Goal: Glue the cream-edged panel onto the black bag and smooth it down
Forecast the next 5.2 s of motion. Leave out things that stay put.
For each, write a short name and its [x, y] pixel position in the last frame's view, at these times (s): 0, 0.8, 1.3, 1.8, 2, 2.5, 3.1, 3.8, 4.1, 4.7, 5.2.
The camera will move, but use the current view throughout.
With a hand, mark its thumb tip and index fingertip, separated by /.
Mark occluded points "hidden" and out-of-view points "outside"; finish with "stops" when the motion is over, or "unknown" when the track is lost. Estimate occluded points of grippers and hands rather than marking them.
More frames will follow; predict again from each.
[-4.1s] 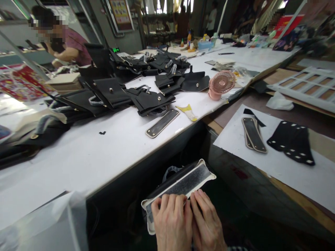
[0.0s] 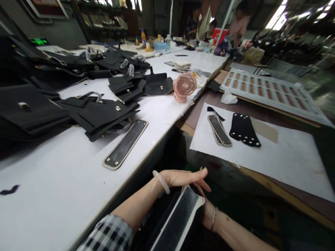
black bag with cream-edged base: [175, 223] [175, 220] [175, 217] [177, 216] [177, 215] [176, 212] [169, 222] [174, 230] [179, 223] [186, 209] [179, 219]
yellow scraper tool: hidden hidden [232, 205] [213, 215] [212, 216] [209, 220] [195, 214] [228, 213] [202, 192] [182, 183] [170, 178]
left hand: [206, 169]/[211, 196] [210, 176]/[208, 199] [200, 208]/[209, 195] [204, 205]/[204, 181] [203, 203]/[206, 180] [199, 201]/[206, 177] [190, 193]/[200, 173] [184, 187]/[183, 178] [186, 186]/[190, 181] [186, 184]/[188, 179] [184, 186]/[188, 193]

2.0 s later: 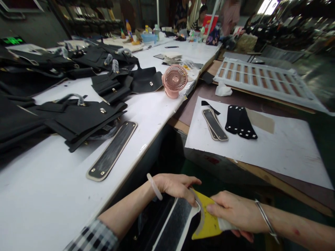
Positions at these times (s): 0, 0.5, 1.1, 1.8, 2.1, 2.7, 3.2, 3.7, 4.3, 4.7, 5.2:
black bag with cream-edged base: [172, 226] [171, 222] [162, 237] [167, 246] [173, 237] [180, 220] [175, 228] [174, 234] [176, 227] [177, 230] [179, 237]
yellow scraper tool: [209, 220] [207, 224] [192, 220] [226, 219] [198, 196] [177, 186] [166, 181] [196, 180] [185, 177] [188, 179] [192, 185]
left hand: [198, 211]/[202, 182] [194, 209]/[202, 178] [183, 202]/[195, 176] [177, 195]/[177, 183] [178, 195]/[184, 187] [178, 192]/[182, 184] [177, 194]/[182, 199] [175, 194]/[165, 178] [174, 195]/[173, 176] [175, 194]/[180, 177] [178, 196]/[182, 178]
right hand: [207, 208]/[214, 220] [204, 212]/[208, 228] [193, 208]/[189, 235] [216, 217]/[214, 244] [192, 193]/[183, 194] unknown

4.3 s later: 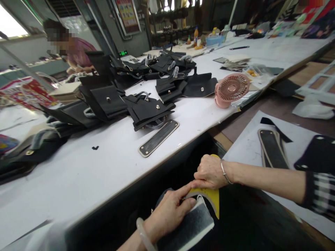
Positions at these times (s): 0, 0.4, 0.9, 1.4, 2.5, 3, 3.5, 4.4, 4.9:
black bag with cream-edged base: [188, 227] [189, 229] [189, 237] [174, 250] [169, 250] [178, 229] [177, 235] hidden hidden
yellow scraper tool: [210, 192] [213, 196] [215, 205] [217, 223] [197, 187] [194, 201] [140, 230] [117, 243] [118, 244]
left hand: [195, 200]/[198, 183] [196, 200]/[205, 188] [198, 204]/[207, 190] [197, 202]/[202, 198] [167, 202]/[172, 190] [143, 220]/[149, 235] [149, 217]/[152, 224] unknown
right hand: [191, 184]/[203, 181] [192, 187]/[203, 183] [194, 189]/[206, 190] [200, 199]/[212, 207] [193, 198]/[193, 178] [185, 198]/[190, 187] [127, 239]/[144, 217] outside/[114, 241] outside/[115, 245]

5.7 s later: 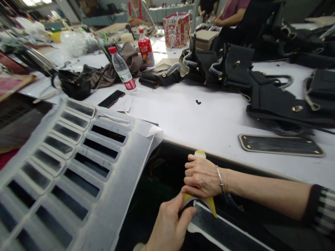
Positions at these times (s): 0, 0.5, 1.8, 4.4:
black bag with cream-edged base: [222, 231] [225, 233] [243, 247] hidden
yellow scraper tool: [202, 194] [203, 195] [206, 182] [194, 240]
left hand: [194, 207]/[194, 204] [193, 205]/[192, 213] [198, 200]/[208, 199] unknown
right hand: [182, 190]/[195, 186] [185, 190]/[198, 187] [193, 194]/[195, 187] [195, 223]/[174, 229]

